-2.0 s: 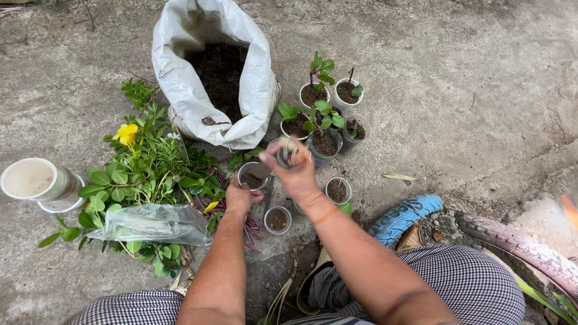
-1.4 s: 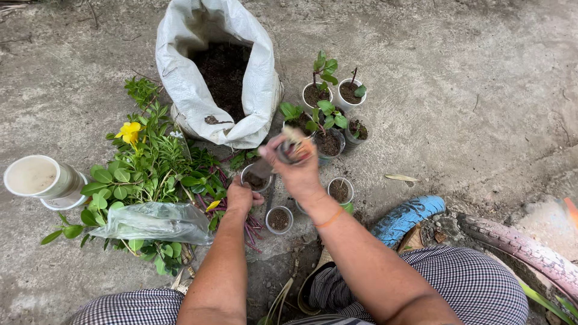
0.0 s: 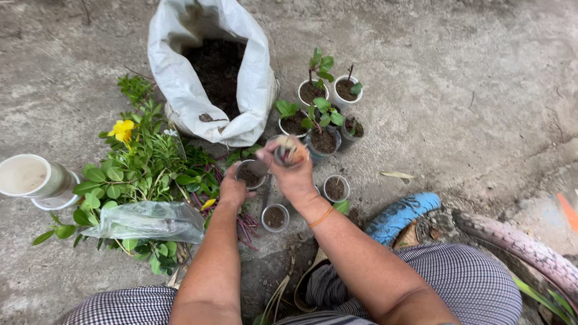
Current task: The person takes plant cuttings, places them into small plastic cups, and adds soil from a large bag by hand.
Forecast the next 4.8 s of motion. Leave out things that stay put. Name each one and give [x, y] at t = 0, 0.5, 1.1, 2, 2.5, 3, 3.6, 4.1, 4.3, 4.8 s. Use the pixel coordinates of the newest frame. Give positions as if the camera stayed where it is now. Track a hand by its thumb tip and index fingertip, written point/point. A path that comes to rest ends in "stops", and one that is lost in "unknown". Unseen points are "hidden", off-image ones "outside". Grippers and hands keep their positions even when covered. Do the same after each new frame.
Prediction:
large knife with wrapped handle: [273, 161] [276, 153] [272, 155] [286, 142] [288, 144] [284, 149] [273, 151] [285, 151] [279, 146] [278, 143]
right hand: [259, 155]/[269, 149] [270, 139]/[279, 138] [259, 150]/[270, 144] [281, 132]/[292, 130] [288, 130]/[300, 128] [278, 139]/[289, 134] [263, 148]/[273, 140] [284, 133]/[297, 130] [272, 139]/[285, 134] [268, 141]/[279, 134]

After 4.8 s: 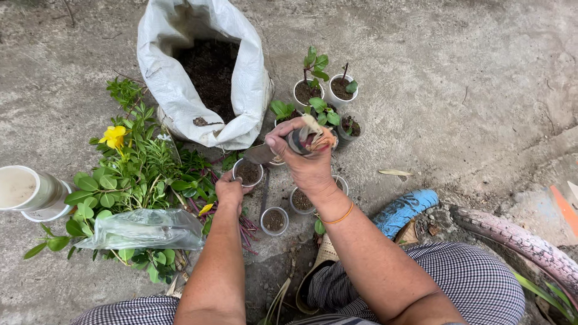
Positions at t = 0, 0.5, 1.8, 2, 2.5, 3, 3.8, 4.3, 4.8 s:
large knife with wrapped handle: [280, 147] [277, 149] [277, 128] [266, 124] [277, 122] [285, 152] [300, 181] [309, 173] [311, 173]
clear plastic cup with soil: [247, 172] [250, 171] [230, 174] [235, 175] [250, 173] [236, 176] [236, 176] [245, 172] [246, 170]
left hand: [241, 178]/[242, 169] [244, 180]/[244, 167] [226, 180]/[224, 174] [230, 180]/[227, 174] [244, 179]/[244, 171] [230, 182]/[228, 174] [232, 183]/[225, 178] [240, 177]/[234, 172] [241, 177]/[235, 170]
right hand: [270, 146]/[281, 138] [263, 152]/[273, 146] [252, 116]/[265, 100] [241, 110]/[253, 93] [257, 111]/[267, 96] [284, 119]/[295, 113] [337, 163]/[336, 163] [340, 162]/[353, 158] [348, 164]/[356, 160]

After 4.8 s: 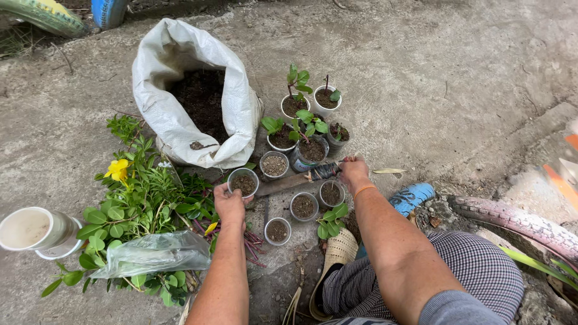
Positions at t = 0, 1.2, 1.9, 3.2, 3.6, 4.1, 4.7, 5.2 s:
clear plastic cup with soil: [243, 183] [239, 187] [232, 180] [234, 187] [234, 181] [243, 180] [244, 205] [238, 185]
left hand: [239, 191]/[232, 185] [233, 194]/[230, 184] [226, 185]/[222, 178] [230, 185]/[226, 175] [228, 182]/[224, 171] [234, 181]/[233, 171] [236, 207]/[236, 199] [233, 194]/[229, 183]
right hand: [340, 165]/[348, 160] [205, 135]/[199, 122] [210, 133]/[207, 123] [238, 185]/[228, 172] [235, 181]/[223, 170] [223, 110]/[213, 100] [231, 161]/[220, 150] [231, 154]/[226, 143]

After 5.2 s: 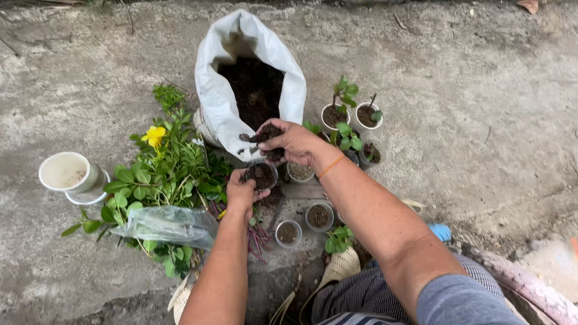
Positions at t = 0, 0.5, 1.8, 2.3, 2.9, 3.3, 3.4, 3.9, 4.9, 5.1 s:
clear plastic cup with soil: [261, 176] [260, 196] [261, 190] [262, 189] [256, 195] [259, 196] [258, 196] [264, 202] [258, 190] [262, 187]
left hand: [254, 183]/[253, 172] [254, 199]/[252, 188] [254, 195]/[253, 184] [253, 195]/[252, 184] [255, 201]/[253, 189] [256, 200]/[254, 187] [256, 201]/[254, 188] [258, 202]/[255, 192] [250, 195]/[250, 186] [254, 191]/[252, 182]
right hand: [264, 146]/[262, 135] [269, 195]/[261, 179] [271, 186]/[274, 175] [270, 121]/[265, 108] [259, 189]/[250, 177] [266, 189]/[259, 180] [270, 189]/[263, 175] [269, 193]/[262, 182] [285, 175]/[281, 173] [311, 191]/[313, 193]

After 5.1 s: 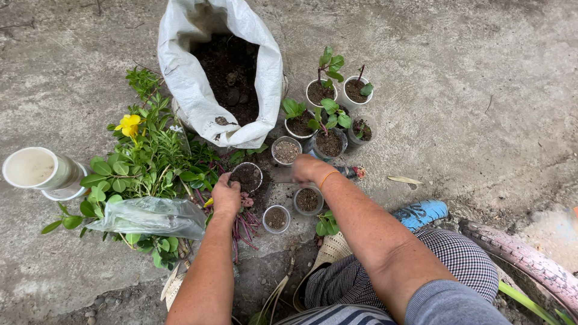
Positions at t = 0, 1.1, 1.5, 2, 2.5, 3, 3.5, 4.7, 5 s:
large knife with wrapped handle: [316, 174] [311, 177] [320, 169] [299, 162] [297, 159] [276, 170] [275, 172] [274, 168] [279, 159]
right hand: [297, 180]/[299, 182] [331, 181]/[330, 167] [342, 170]/[348, 157] [313, 151]/[323, 133] [315, 157]/[328, 136] [279, 172]/[284, 151] [270, 181]/[270, 162] [270, 178]/[272, 160] [277, 170]/[279, 153]

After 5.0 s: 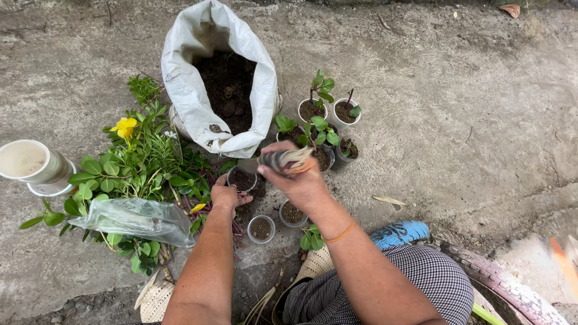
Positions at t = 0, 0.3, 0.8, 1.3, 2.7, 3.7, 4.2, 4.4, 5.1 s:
large knife with wrapped handle: [262, 162] [264, 166] [262, 167] [264, 164] [264, 161] [248, 170] [248, 167] [251, 166] [252, 165]
right hand: [259, 173]/[263, 158] [260, 173]/[263, 157] [258, 177]/[261, 160] [262, 174]/[265, 159] [259, 160]/[267, 147] [245, 179]/[247, 162] [244, 176]/[247, 159] [249, 177]/[252, 161] [246, 166]/[253, 151]

